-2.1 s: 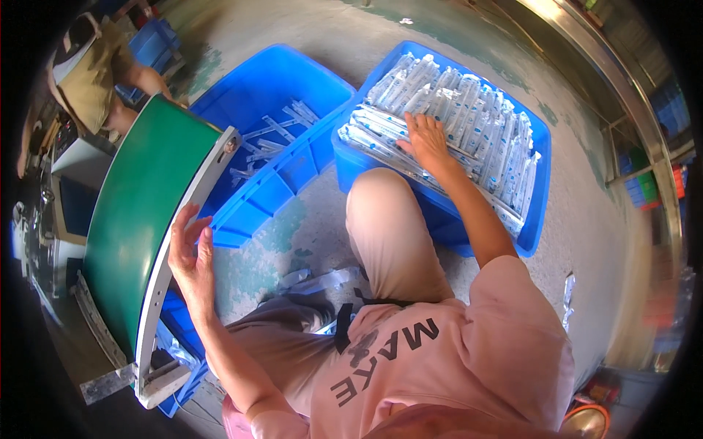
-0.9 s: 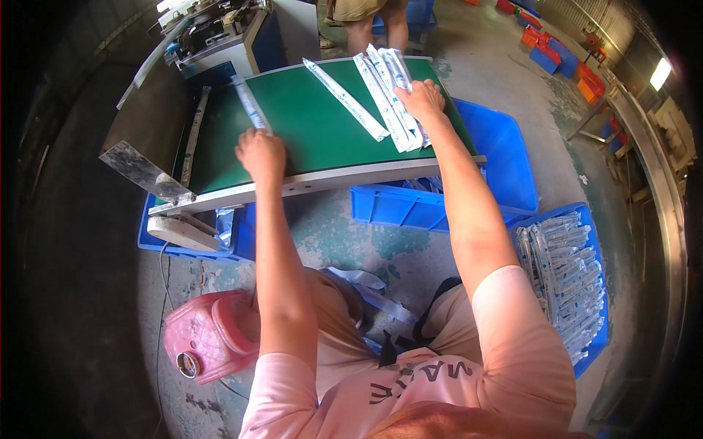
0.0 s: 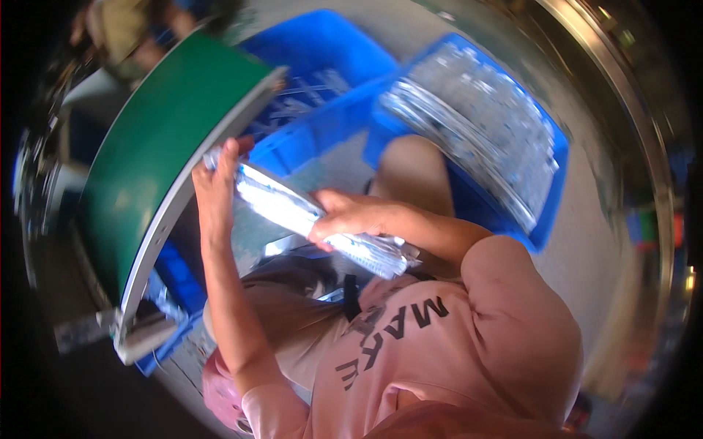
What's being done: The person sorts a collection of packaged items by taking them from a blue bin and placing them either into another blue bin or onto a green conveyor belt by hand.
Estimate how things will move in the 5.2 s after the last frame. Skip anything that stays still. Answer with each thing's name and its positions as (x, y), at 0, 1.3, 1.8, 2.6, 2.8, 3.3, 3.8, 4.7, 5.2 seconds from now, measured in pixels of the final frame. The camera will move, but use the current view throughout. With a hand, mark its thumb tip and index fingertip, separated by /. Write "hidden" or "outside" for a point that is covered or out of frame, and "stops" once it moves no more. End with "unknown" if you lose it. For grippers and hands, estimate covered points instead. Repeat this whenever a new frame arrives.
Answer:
bundle of long white-and-blue packets: (308, 216) (483, 137) hidden hidden hidden hidden hidden hidden hidden
bundle of long white-and-blue packets: hidden hidden (74, 280) (74, 280) (74, 280) (174, 99) (160, 125) (351, 215) (513, 97)
left hand: (234, 146)/(242, 145) (225, 161)/(211, 133) (189, 140)/(175, 124) (150, 187)/(144, 179) (140, 188)/(128, 182) (121, 238)/(117, 243) (173, 153)/(169, 147) (322, 124)/(327, 119) (235, 134)/(239, 125)
right hand: (312, 242)/(298, 228) (502, 161)/(498, 142) (389, 86)/(371, 62) (270, 80)/(265, 64) (251, 78)/(246, 66) (184, 91)/(202, 74) (174, 132)/(173, 112) (382, 228)/(352, 239) (484, 110)/(486, 93)

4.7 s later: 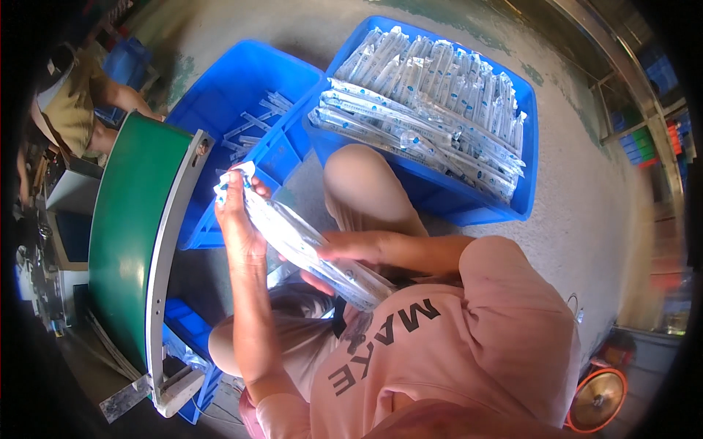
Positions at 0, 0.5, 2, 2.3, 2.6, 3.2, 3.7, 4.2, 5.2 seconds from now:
bundle of long white-and-blue packets: (302, 241) (417, 66) hidden hidden hidden hidden hidden hidden hidden
bundle of long white-and-blue packets: hidden hidden (105, 364) (105, 364) (105, 364) (125, 199) (126, 235) (298, 259) (444, 100)
left hand: (236, 175)/(243, 166) (175, 209)/(180, 196) (119, 305)/(119, 285) (120, 305)/(120, 285) (110, 297)/(110, 290) (134, 270)/(133, 276) (120, 261)/(119, 254) (230, 212)/(233, 200) (199, 214)/(176, 194)
right hand: (314, 256)/(299, 269) (419, 84)/(416, 64) (178, 147)/(170, 132) (185, 146)/(181, 132) (166, 167)/(161, 156) (123, 198)/(130, 168) (150, 218)/(143, 202) (291, 275)/(281, 283) (469, 121)/(462, 102)

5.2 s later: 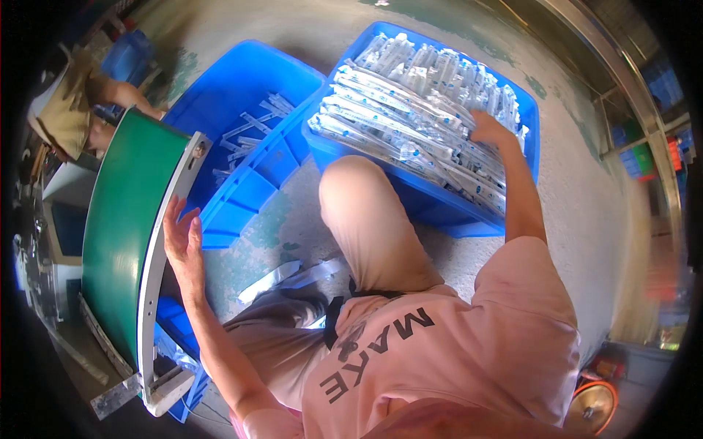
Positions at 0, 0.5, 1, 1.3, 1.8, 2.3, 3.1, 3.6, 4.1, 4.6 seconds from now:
bundle of long white-and-blue packets: hidden hidden (100, 357) (100, 357) (100, 357) (128, 174) (235, 252) (356, 149) (412, 64) (409, 73)
left hand: (195, 218)/(172, 196) (154, 232)/(133, 217) (121, 267)/(115, 263) (123, 275)/(119, 270) (110, 300)/(100, 303) (127, 299)/(120, 298) (117, 247)/(122, 227) (234, 221)/(199, 182) (175, 231)/(157, 215) (172, 221)/(161, 210)
right hand: (473, 134)/(467, 114) (443, 99)/(454, 82) (181, 130)/(169, 112) (185, 144)/(180, 125) (172, 151)/(167, 144) (137, 148)/(151, 128) (234, 291)/(228, 273) (367, 180)/(368, 166) (411, 78)/(411, 61) (401, 85)/(402, 65)

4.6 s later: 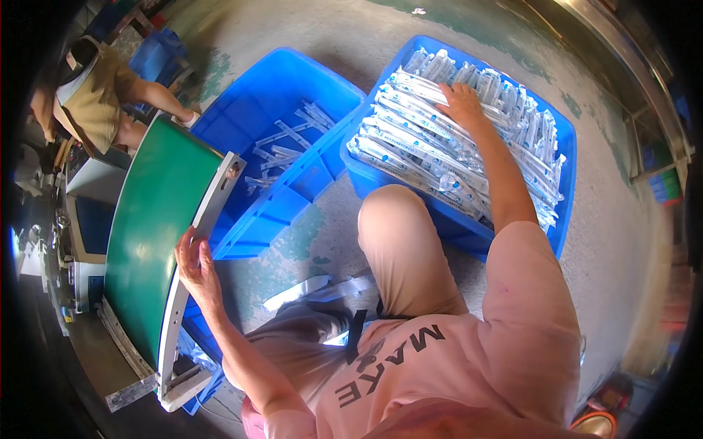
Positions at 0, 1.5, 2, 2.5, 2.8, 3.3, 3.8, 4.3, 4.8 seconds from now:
bundle of long white-and-blue packets: hidden (123, 315) (148, 210) (139, 226) (147, 258) (355, 292) (532, 114) (523, 124) hidden
left hand: (202, 240)/(191, 228) (136, 256)/(126, 249) (144, 317)/(140, 329) (176, 241)/(179, 232) (129, 281)/(130, 272) (321, 246)/(317, 226) (240, 238)/(215, 206) (231, 257)/(209, 232) (215, 246)/(195, 225)
right hand: (439, 106)/(440, 85) (367, 66)/(362, 49) (163, 177)/(177, 158) (151, 228)/(147, 204) (183, 238)/(172, 219) (337, 289)/(334, 298) (512, 112)/(514, 90) (494, 109)/(492, 105) (482, 111)/(484, 110)

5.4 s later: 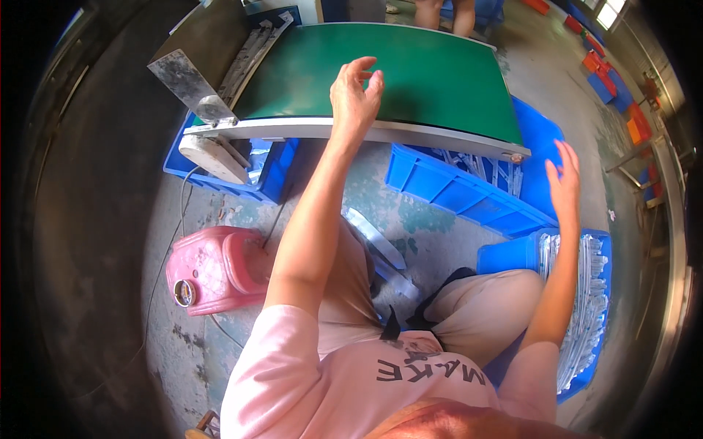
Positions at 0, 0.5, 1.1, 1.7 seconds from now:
bundle of long white-and-blue packets: (250, 59) (250, 59) (461, 80) (462, 94)
left hand: (379, 75)/(372, 63) (363, 82)/(364, 69) (298, 90)/(289, 86) (433, 99)/(430, 96)
right hand: (551, 161)/(558, 141) (504, 128)/(507, 117) (459, 70)/(474, 75) (456, 100)/(470, 84)

